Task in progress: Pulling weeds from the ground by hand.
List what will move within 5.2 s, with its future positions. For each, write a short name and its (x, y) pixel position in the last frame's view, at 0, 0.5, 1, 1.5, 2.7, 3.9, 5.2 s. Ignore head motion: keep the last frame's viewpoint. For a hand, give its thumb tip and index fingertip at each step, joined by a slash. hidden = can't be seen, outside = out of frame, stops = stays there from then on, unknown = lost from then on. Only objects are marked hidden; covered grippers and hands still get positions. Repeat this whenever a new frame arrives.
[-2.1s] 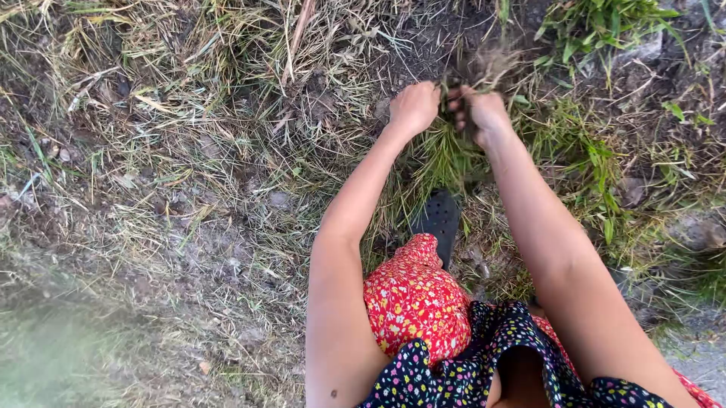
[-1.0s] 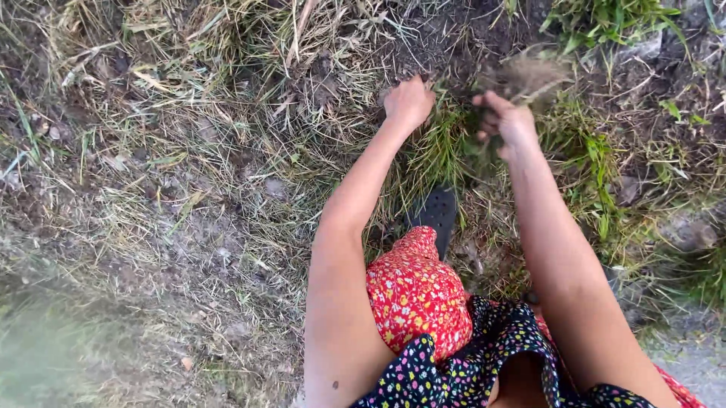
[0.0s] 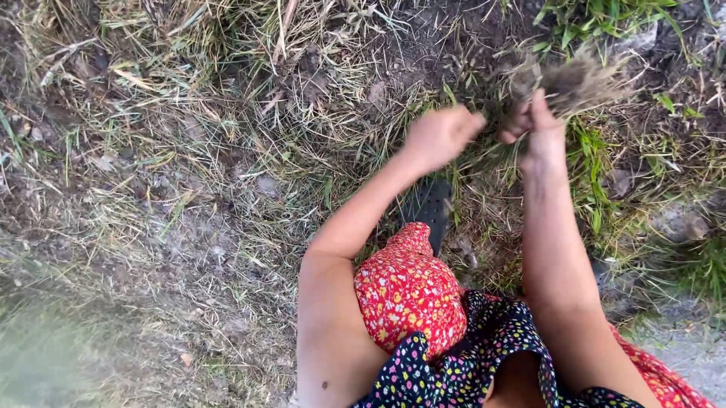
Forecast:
bunch of weeds with dirt-covered roots: (556, 93) (465, 87) (452, 82) (572, 67) (525, 46) (514, 69) (505, 75)
left hand: (481, 119)/(460, 133) (416, 95)/(414, 114) (417, 126)/(416, 124) (458, 31)/(437, 36) (441, 80)/(418, 86) (439, 52)/(426, 49) (410, 45)/(401, 57)
right hand: (542, 87)/(527, 110) (438, 96)/(429, 103) (423, 88)/(423, 92) (553, 54)/(539, 72) (492, 52)/(497, 45) (478, 78)/(476, 75) (470, 85)/(464, 85)

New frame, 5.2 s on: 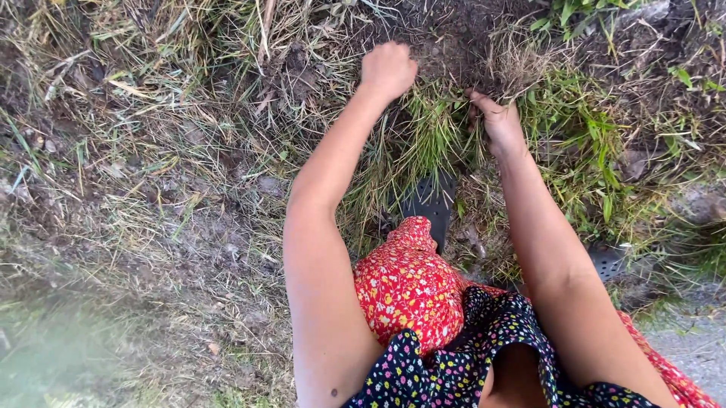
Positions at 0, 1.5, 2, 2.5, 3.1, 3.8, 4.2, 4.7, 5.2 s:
bunch of weeds with dirt-covered roots: (510, 82) (527, 87) (522, 89) (501, 81) (566, 117) (571, 92) (527, 95) (487, 82) (535, 128)
left hand: (409, 49)/(401, 61) (426, 87)/(423, 98) (431, 88)/(430, 96) (447, 123)/(441, 135) (498, 155)/(492, 157) (447, 60)/(444, 89) (438, 108)/(434, 112) (417, 87)/(410, 92) (408, 87)/(403, 84)
right hand: (472, 93)/(466, 92) (492, 103)/(492, 105) (484, 98)/(476, 100) (463, 77)/(454, 81) (545, 116)/(539, 130) (535, 89)/(525, 105) (489, 110)/(486, 114) (457, 91)/(446, 84) (502, 127)/(498, 128)

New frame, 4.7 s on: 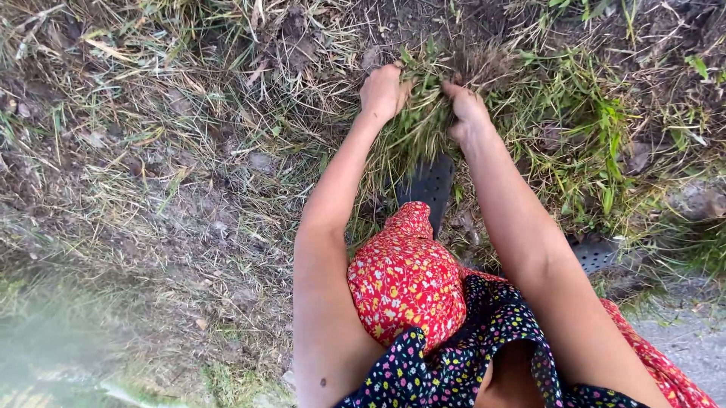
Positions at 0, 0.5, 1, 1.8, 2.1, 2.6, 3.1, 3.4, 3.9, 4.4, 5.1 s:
bunch of weeds with dirt-covered roots: (481, 77) (525, 125) (515, 106) (518, 108) (502, 87) (467, 74) (558, 112) (512, 85) (465, 79) (572, 144) (520, 99)
left hand: (411, 80)/(403, 84) (401, 79)/(397, 77) (383, 63)/(388, 81) (433, 73)/(420, 87) (418, 83)/(419, 93) (422, 114)/(424, 105) (467, 104)/(469, 106) (429, 97)/(415, 111) (427, 122)/(421, 123) (501, 167)/(515, 165) (447, 93)/(433, 102)
right hand: (451, 86)/(440, 78) (494, 123)/(489, 123) (484, 103)/(473, 111) (479, 113)/(473, 119) (465, 90)/(455, 89) (445, 85)/(434, 81) (548, 109)/(539, 118) (475, 86)/(464, 92) (455, 85)/(446, 80) (562, 133)/(553, 143) (485, 101)/(473, 104)

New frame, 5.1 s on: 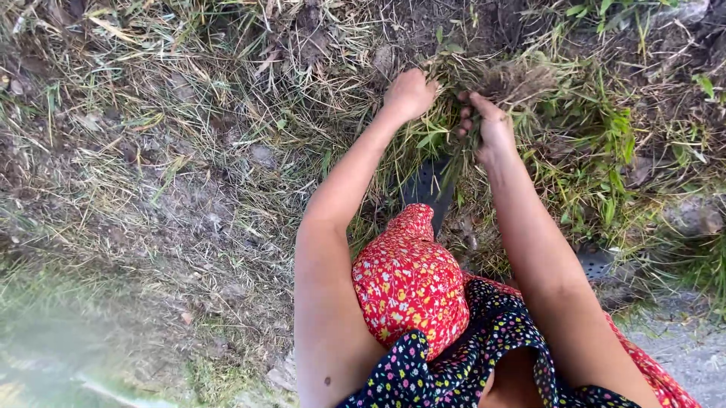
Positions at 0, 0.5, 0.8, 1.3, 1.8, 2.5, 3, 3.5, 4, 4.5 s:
bunch of weeds with dirt-covered roots: (510, 91) (476, 76) (477, 85) (559, 139) (524, 111) (492, 102) (590, 65) (490, 49) (526, 13) (542, 45)
left hand: (436, 85)/(422, 94) (428, 113)/(424, 118) (432, 140)/(432, 136) (442, 104)/(435, 106) (427, 82)/(421, 98) (445, 138)/(447, 137) (487, 49)/(456, 62) (443, 73)/(445, 76) (406, 33)/(404, 56) (428, 114)/(416, 119)
right hand: (475, 93)/(462, 96) (453, 78)/(438, 72) (453, 87)/(447, 90) (542, 128)/(534, 137) (489, 110)/(479, 114) (475, 105)/(465, 99) (558, 57)/(551, 64) (470, 60)/(464, 69) (498, 25)/(504, 7) (503, 60)/(499, 56)

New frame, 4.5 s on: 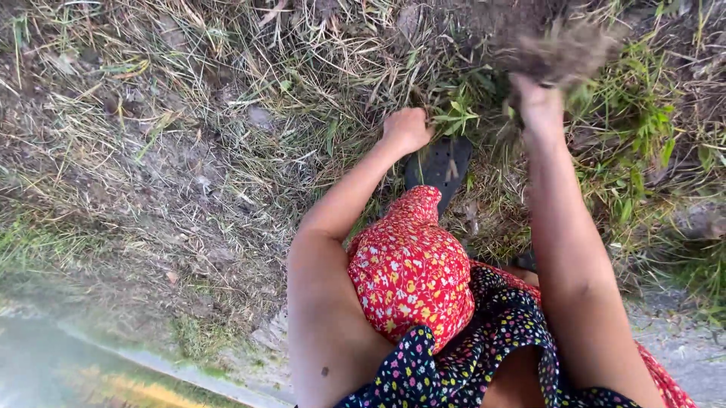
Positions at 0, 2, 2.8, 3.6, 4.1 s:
bunch of weeds with dirt-covered roots: (549, 63) (523, 88) (533, 90) (514, 103) (531, 99)
small weed clump with soil: hidden hidden outside (438, 33) (441, 18)
right hand: (509, 76)/(505, 71) (492, 114)/(481, 99) (507, 113)/(492, 98) (483, 127)/(494, 124) (498, 109)/(504, 100)

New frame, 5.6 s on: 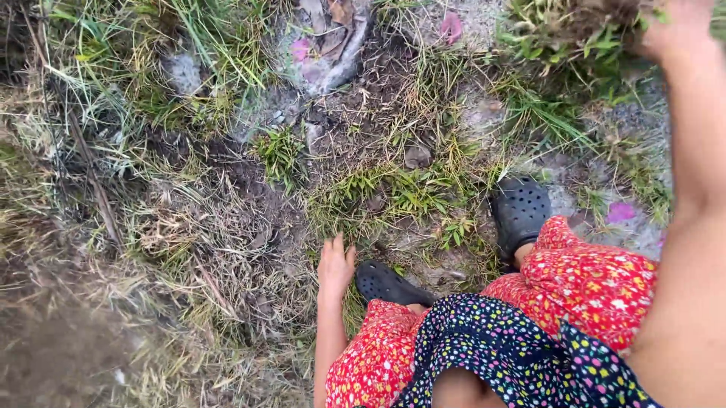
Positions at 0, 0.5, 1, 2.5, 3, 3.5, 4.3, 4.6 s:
bunch of weeds with dirt-covered roots: (584, 28) (592, 43) hidden hidden hidden hidden hidden hidden
left hand: (352, 249)/(338, 232) (349, 245)/(334, 234) (326, 245)/(328, 252) (323, 256)/(321, 257) (315, 254)/(328, 260) (303, 356)/(314, 355) (305, 220)/(321, 225) (273, 285)/(286, 282)

